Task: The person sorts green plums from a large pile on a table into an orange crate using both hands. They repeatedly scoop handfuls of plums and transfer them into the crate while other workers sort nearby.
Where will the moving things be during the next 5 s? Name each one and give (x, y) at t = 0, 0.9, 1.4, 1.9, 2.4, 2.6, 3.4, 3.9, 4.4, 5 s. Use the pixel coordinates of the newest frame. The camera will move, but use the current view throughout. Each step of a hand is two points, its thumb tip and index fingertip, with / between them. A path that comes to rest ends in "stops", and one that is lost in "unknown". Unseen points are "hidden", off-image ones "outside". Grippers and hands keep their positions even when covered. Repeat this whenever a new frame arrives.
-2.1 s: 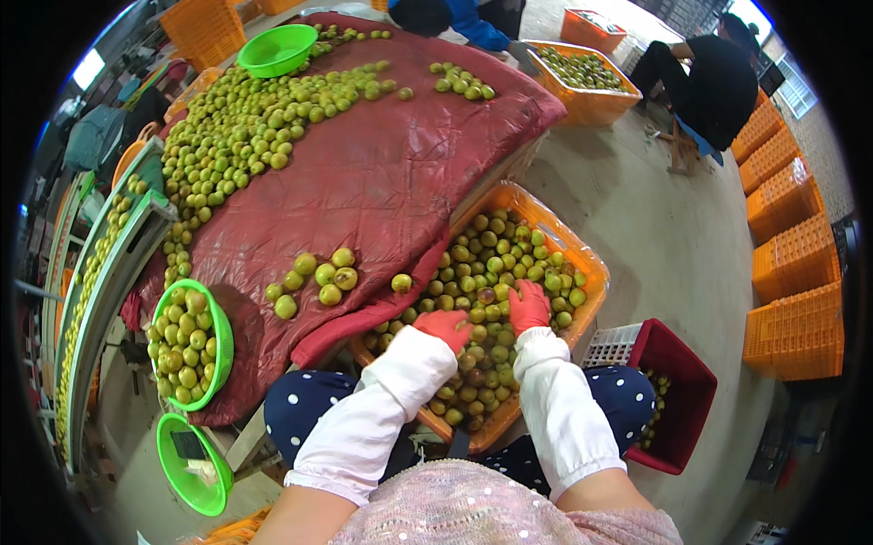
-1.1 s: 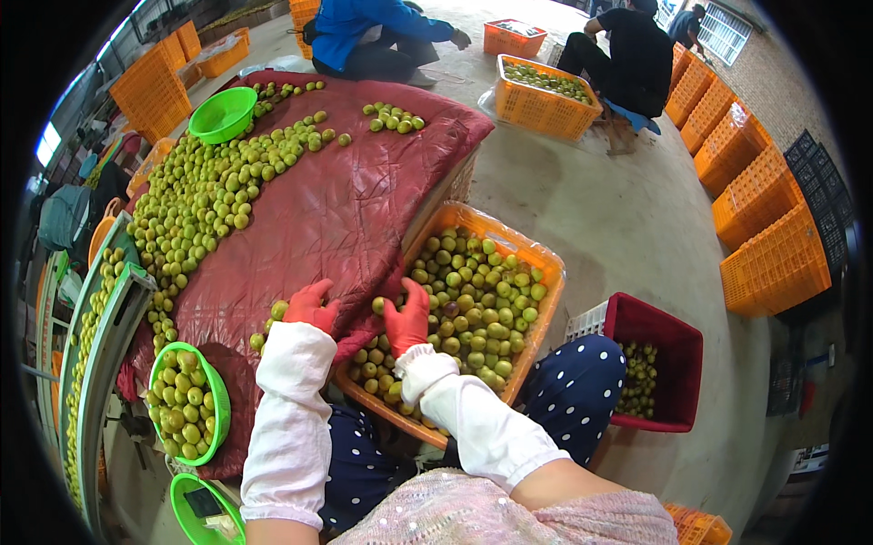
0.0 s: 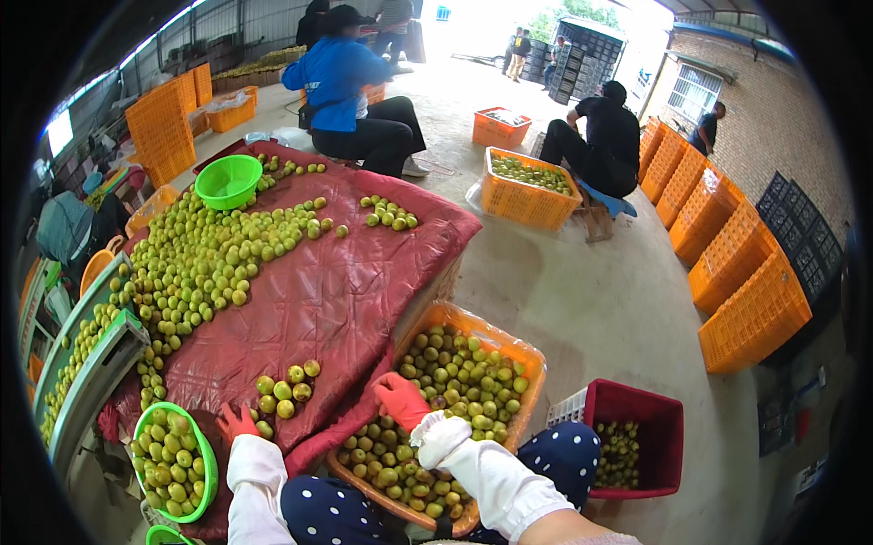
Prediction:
bunch of green plums: hidden (182, 323) (222, 312) (283, 369) (284, 400) (288, 397) (334, 401) (320, 389) (297, 390) (290, 389)
left hand: (245, 405)/(222, 400) (167, 347)/(161, 365) (197, 289)/(208, 290) (247, 320)/(267, 325) (241, 347)/(260, 345) (244, 353)/(261, 350) (312, 370)/(312, 356) (353, 419)/(359, 385) (409, 404)/(411, 389) (268, 383)/(263, 377)
right hand: (375, 385)/(374, 386) (344, 317)/(344, 311) (281, 285)/(279, 272) (270, 303)/(264, 300) (261, 345)/(254, 349) (260, 348)/(250, 353) (331, 367)/(323, 360) (378, 443)/(374, 422) (426, 423)/(425, 398) (288, 379)/(290, 361)

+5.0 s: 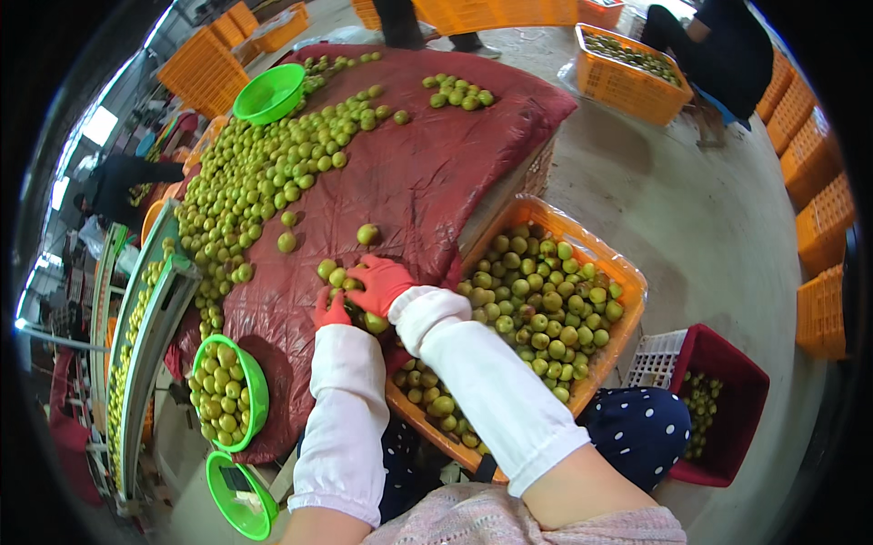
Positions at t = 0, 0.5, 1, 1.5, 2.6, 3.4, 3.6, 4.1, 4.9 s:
green plastic colander of plums: (228, 392) (228, 392) (228, 392) (228, 392) (228, 392) (228, 392) (228, 392) (228, 392) (241, 378)
bunch of green plums: (355, 300) (418, 309) (431, 316) hidden hidden hidden hidden hidden hidden
small green plum: hidden hidden hidden hidden hidden hidden (563, 265) (675, 317) hidden
left hand: (336, 291)/(332, 284) (368, 275)/(368, 265) (441, 323)/(443, 287) (478, 338)/(488, 316) (502, 391)/(501, 373) (440, 343)/(454, 323) (437, 346)/(451, 324) (331, 274)/(314, 250) (243, 423)/(251, 413)
right hand: (348, 292)/(353, 270) (444, 268)/(450, 255) (462, 352)/(464, 328) (552, 290)/(554, 271) (702, 357)/(712, 341) (555, 260)/(556, 240) (557, 273)/(557, 260) (661, 327)/(665, 310) (479, 360)/(449, 345)

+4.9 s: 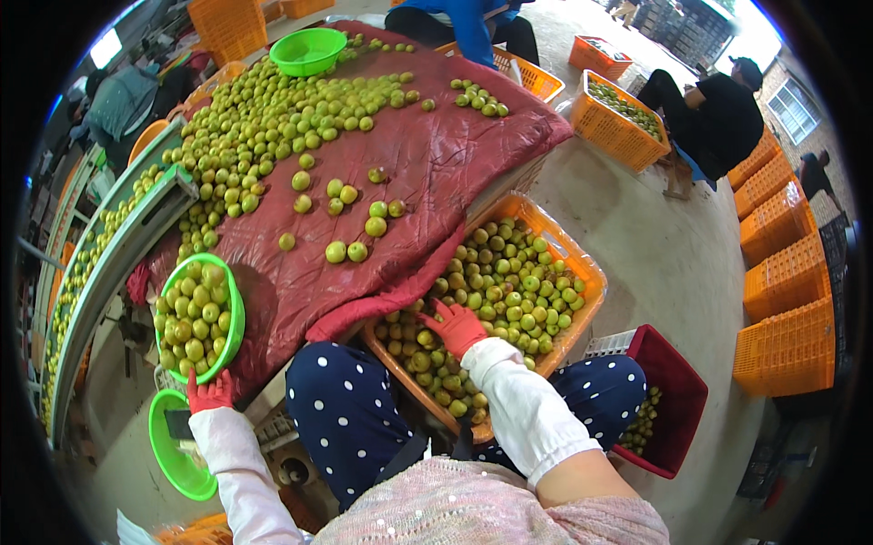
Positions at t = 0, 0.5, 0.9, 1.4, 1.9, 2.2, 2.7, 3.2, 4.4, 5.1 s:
green plastic colander of plums: (199, 319) (203, 301) (342, 280) (551, 391) (583, 371) (543, 394) (599, 356) (615, 343) (347, 183) (342, 187)
left hand: (192, 371)/(201, 363) (211, 366)/(216, 365) (283, 360)/(292, 346) (481, 410)/(474, 421) (524, 400)/(530, 401) (466, 428)/(475, 433) (535, 375)/(533, 386) (551, 354)/(559, 363) (306, 246)/(313, 235) (307, 257)/(316, 248)
right hand: (448, 327)/(422, 310) (523, 287)/(530, 270) (515, 244)/(490, 213) (622, 301)/(587, 323) (646, 282)/(620, 303) (611, 299)/(588, 324) (673, 282)/(649, 299) (679, 263)/(656, 283) (496, 274)/(498, 253) (657, 325)/(660, 321)

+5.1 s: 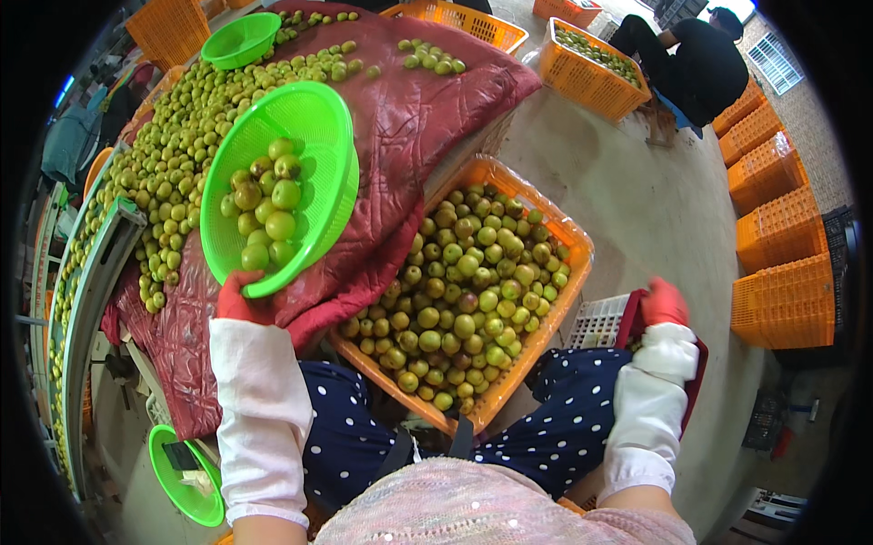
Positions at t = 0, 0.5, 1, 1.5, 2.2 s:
green plastic colander of plums: (280, 188) (269, 191) (283, 188) (291, 172) (281, 171)
left hand: (255, 271)/(266, 257) (250, 271)/(261, 257) (258, 273)/(268, 254) (267, 254)/(278, 240) (260, 254)/(273, 243)
right hand: (650, 294)/(653, 288) (444, 264)/(442, 233) (489, 236)/(497, 225) (470, 317)/(475, 295) (442, 318)/(442, 291)

